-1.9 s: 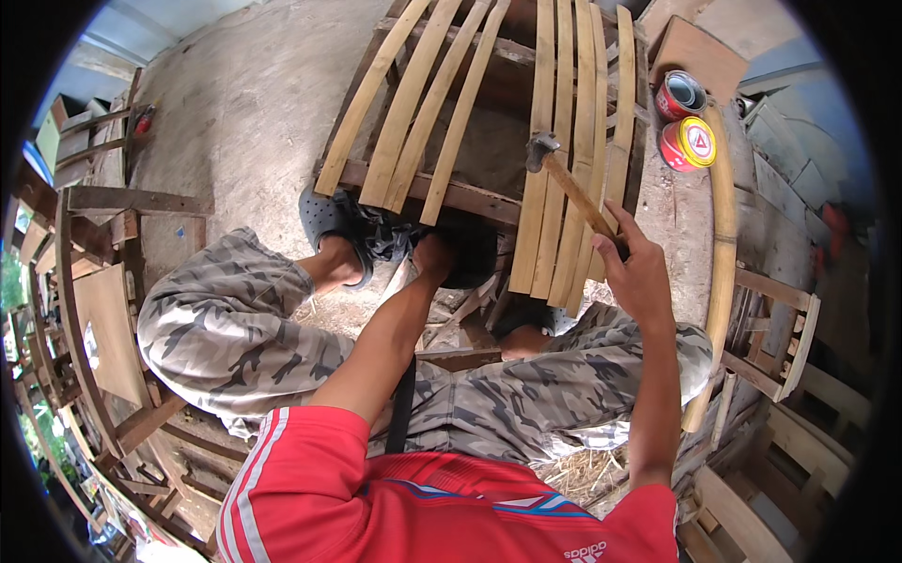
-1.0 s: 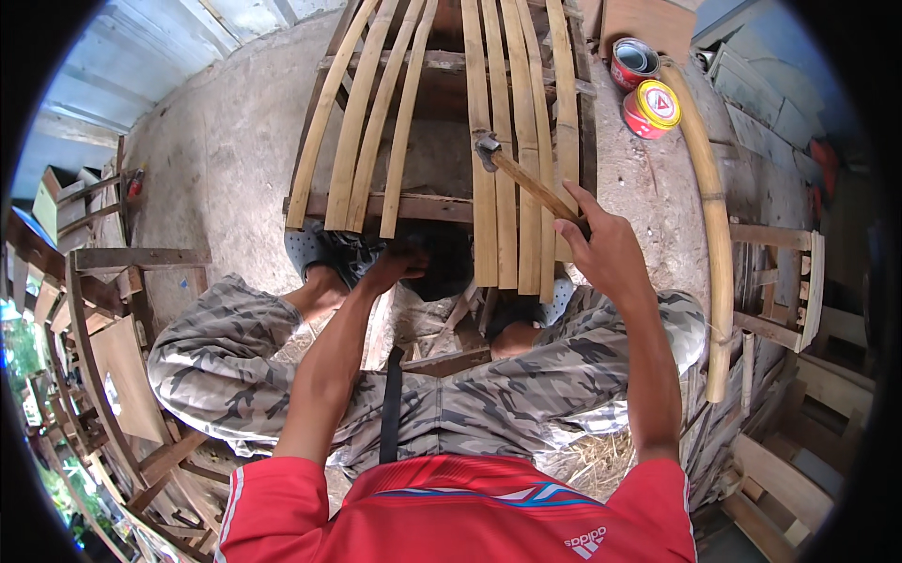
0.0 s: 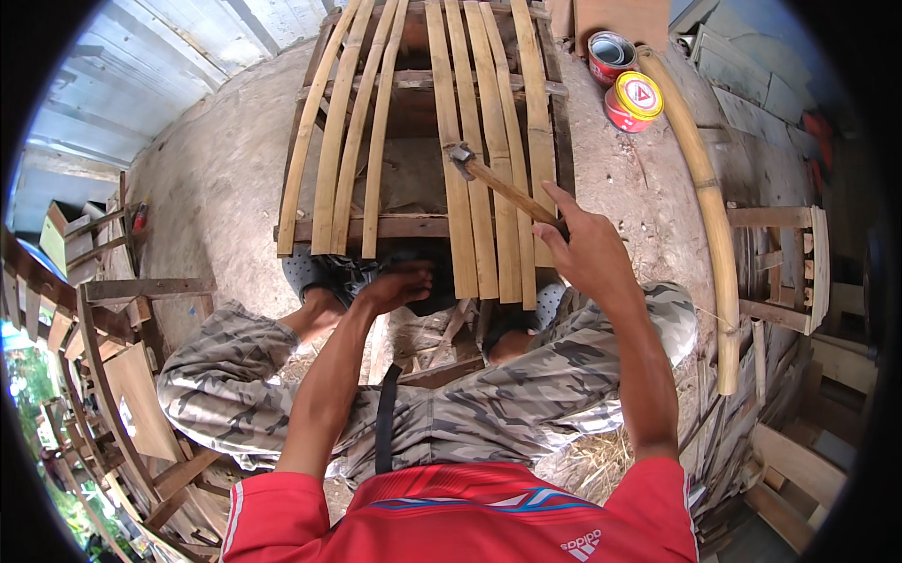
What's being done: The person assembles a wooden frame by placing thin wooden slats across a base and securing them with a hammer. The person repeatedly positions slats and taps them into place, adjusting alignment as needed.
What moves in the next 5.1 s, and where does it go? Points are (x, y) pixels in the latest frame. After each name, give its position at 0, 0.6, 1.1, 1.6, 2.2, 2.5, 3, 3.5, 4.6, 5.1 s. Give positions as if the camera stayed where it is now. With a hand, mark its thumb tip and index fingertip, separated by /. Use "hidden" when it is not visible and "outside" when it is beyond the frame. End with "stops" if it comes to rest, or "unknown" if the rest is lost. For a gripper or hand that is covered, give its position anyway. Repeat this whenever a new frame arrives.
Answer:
claw hammer with wooden handle: (500, 187) (484, 165) (513, 149) (508, 150) (503, 156) (499, 159) (493, 151) (454, 82) (438, 82) (421, 61)
small metal nail: hidden hidden hidden hidden (366, 88) (370, 87) (381, 86) (392, 81) stops
left hand: (421, 273)/(430, 268) (395, 182)/(399, 179) (390, 78)/(386, 74) (382, 80)/(380, 78) (386, 80)/(387, 75) (389, 79)/(389, 73) (392, 81)/(391, 78) (395, 81)/(394, 77) stops
right hand: (541, 228)/(552, 188) (522, 204)/(534, 162) (549, 193)/(561, 160) (546, 191)/(556, 160) (536, 192)/(547, 161) (532, 195)/(543, 161) (523, 186)/(536, 156) (479, 119)/(489, 101) (439, 99)/(446, 103) (429, 94)/(441, 75)

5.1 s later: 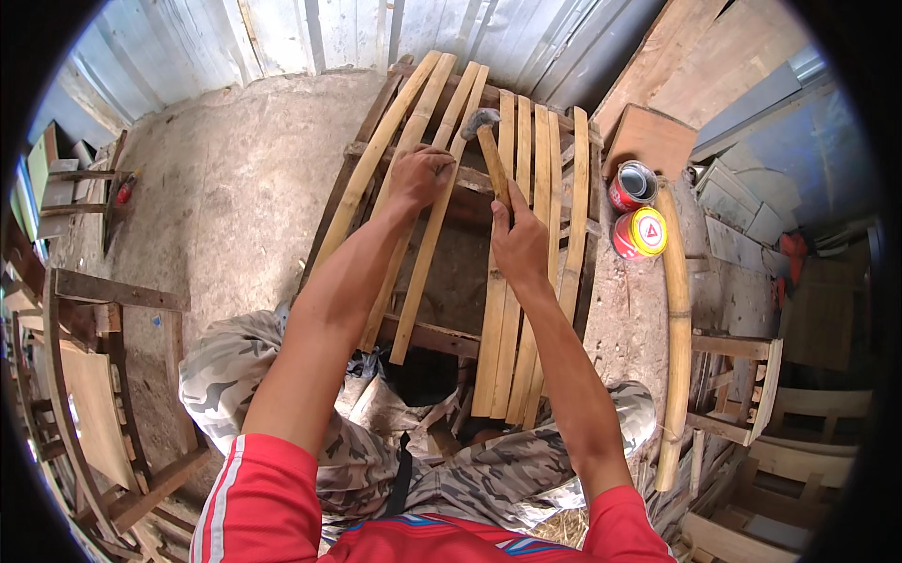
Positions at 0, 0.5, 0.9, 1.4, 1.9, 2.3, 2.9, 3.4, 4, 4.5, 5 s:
claw hammer with wooden handle: (495, 166) (487, 170) (487, 177) (484, 182) (502, 180) (488, 184) (486, 172) (476, 188) (476, 186) (488, 203) (512, 213)
left hand: (452, 167)/(452, 161) (451, 166)/(450, 160) (450, 167)/(452, 160) (453, 167)/(452, 161) (447, 196)/(428, 163) (443, 203)/(427, 174) (442, 203)/(427, 174) unknown
right hand: (495, 204)/(506, 185) (492, 208)/(505, 188) (494, 211)/(505, 191) (492, 212)/(504, 192) (502, 221)/(511, 216) (488, 219)/(498, 215) (488, 213)/(497, 207) (481, 222)/(491, 215) (475, 226)/(484, 219) (472, 240)/(472, 243) (497, 248)/(504, 246)

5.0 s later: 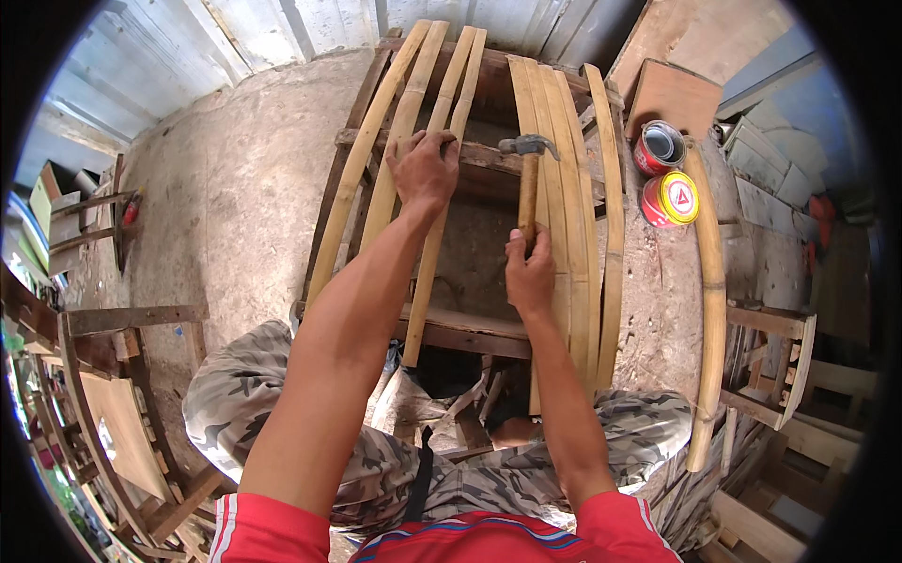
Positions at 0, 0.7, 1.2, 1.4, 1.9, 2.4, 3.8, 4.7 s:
claw hammer with wooden handle: (528, 189) (493, 146) (491, 154) (484, 158) (494, 147) (494, 147) (510, 158) (499, 99)
left hand: (454, 143)/(450, 138) (453, 143)/(448, 139) (453, 144)/(449, 139) (451, 148)/(448, 145) (451, 148)/(447, 144) (430, 154)/(423, 143) stops
right hand: (514, 229)/(522, 225) (490, 195)/(503, 181) (498, 200)/(507, 185) (492, 204)/(502, 187) (495, 201)/(505, 184) (502, 200)/(511, 181) (495, 209)/(505, 195) (517, 138)/(523, 124)

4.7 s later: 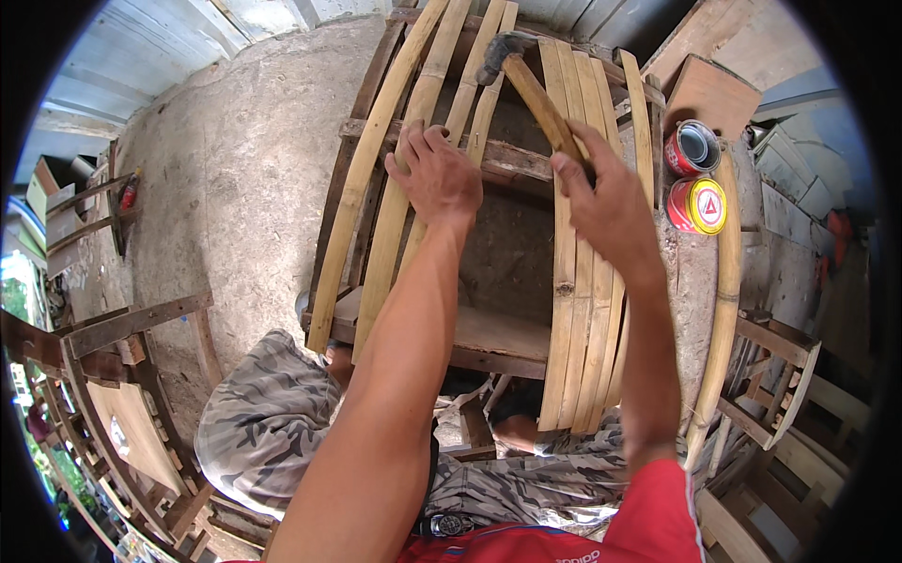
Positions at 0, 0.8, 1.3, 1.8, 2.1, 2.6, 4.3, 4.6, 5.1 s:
claw hammer with wooden handle: (538, 103) (519, 124) (544, 121) (514, 161) (550, 147) (515, 164) (502, 178) (512, 175) (526, 177)
right hand: (557, 155)/(564, 133) (560, 155)/(556, 126) (555, 196)/(569, 148) (536, 215)/(557, 169) (536, 215)/(562, 168) (523, 223)/(541, 181) (524, 231)/(554, 191) (514, 228)/(539, 188) (517, 233)/(541, 192)

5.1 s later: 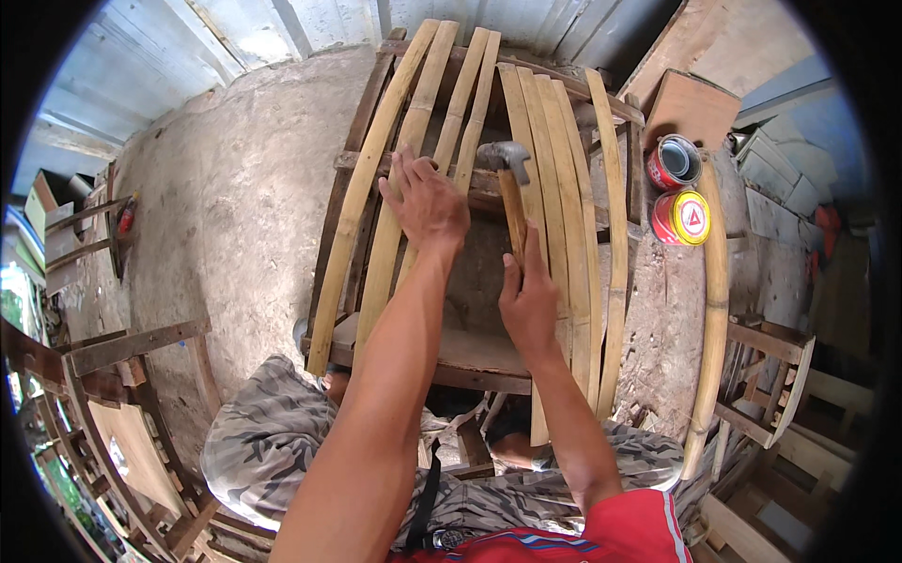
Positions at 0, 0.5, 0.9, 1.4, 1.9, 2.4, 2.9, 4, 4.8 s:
claw hammer with wooden handle: (512, 203) (498, 185) (504, 182) (615, 322) (628, 318) (621, 334) (616, 347) (619, 350) (602, 347)
bamboo slat: (533, 218) (533, 218) (533, 218) (533, 218) (533, 218) (533, 218) (533, 218) (511, 236) (506, 246)
bamboo slat: (554, 225) (554, 225) (554, 225) (554, 225) (554, 225) (554, 225) (554, 225) (535, 253) (530, 270)
left hand: (437, 175)/(428, 162) (432, 175)/(422, 161) (434, 168)/(425, 155) (475, 208)/(454, 167) (463, 299)/(437, 256) (458, 341)/(430, 302) (466, 370)/(434, 335) (529, 358)/(524, 348) (516, 371)/(517, 359)
right hand: (505, 256)/(527, 216) (503, 247)/(522, 203) (508, 246)/(527, 206) (610, 363)/(625, 334) (602, 352)/(603, 350) (601, 367)/(602, 360) (596, 380)/(599, 371) (601, 384)/(604, 373) (583, 384)/(590, 370)

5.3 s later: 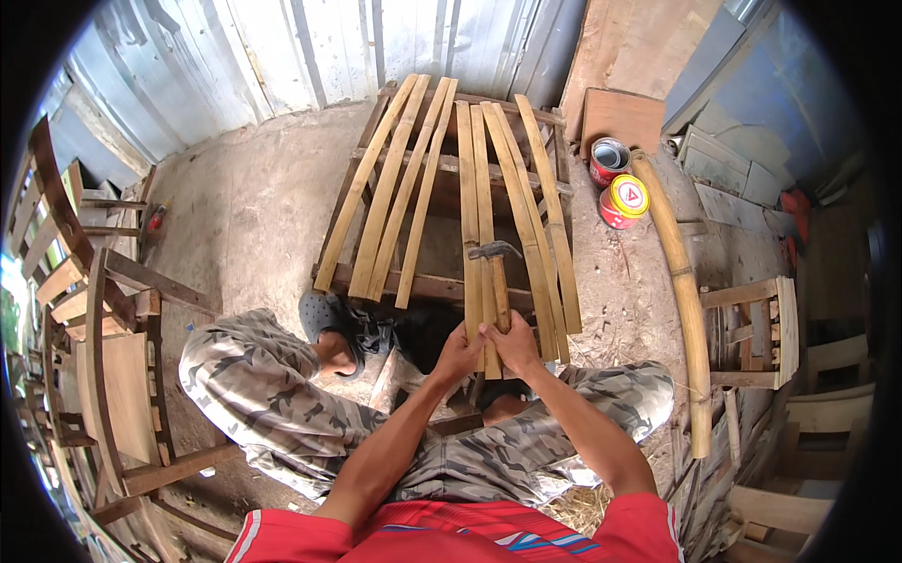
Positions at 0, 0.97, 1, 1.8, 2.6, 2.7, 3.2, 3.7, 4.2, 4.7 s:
claw hammer with wooden handle: (499, 284) (585, 274) (583, 276) (560, 258) (487, 210) (483, 205) (456, 192) (471, 200) (475, 211) (465, 216)
bamboo slat: (469, 222) (490, 227) (490, 227) (495, 220) (473, 218) (470, 207) (447, 190) (455, 191) (456, 193) (450, 197)
bamboo slat: (485, 222) (508, 231) (507, 232) (530, 234) stops
left hand: (488, 327)/(491, 320) (505, 331)/(506, 321) (504, 332)/(504, 322) (471, 327)/(468, 331) (419, 322)/(425, 317) (421, 317)/(428, 312) (421, 307)/(430, 307) (420, 304)/(428, 311) (411, 313)/(421, 308) (409, 314)/(419, 311)
right hand: (483, 325)/(499, 323) (559, 294)/(577, 292) (558, 296)/(574, 297) (541, 298)/(560, 293) (461, 246)/(474, 246) (457, 240)/(470, 240) (443, 234)/(453, 225) (446, 235)/(457, 226) (449, 247)/(459, 243) (442, 252)/(453, 249)

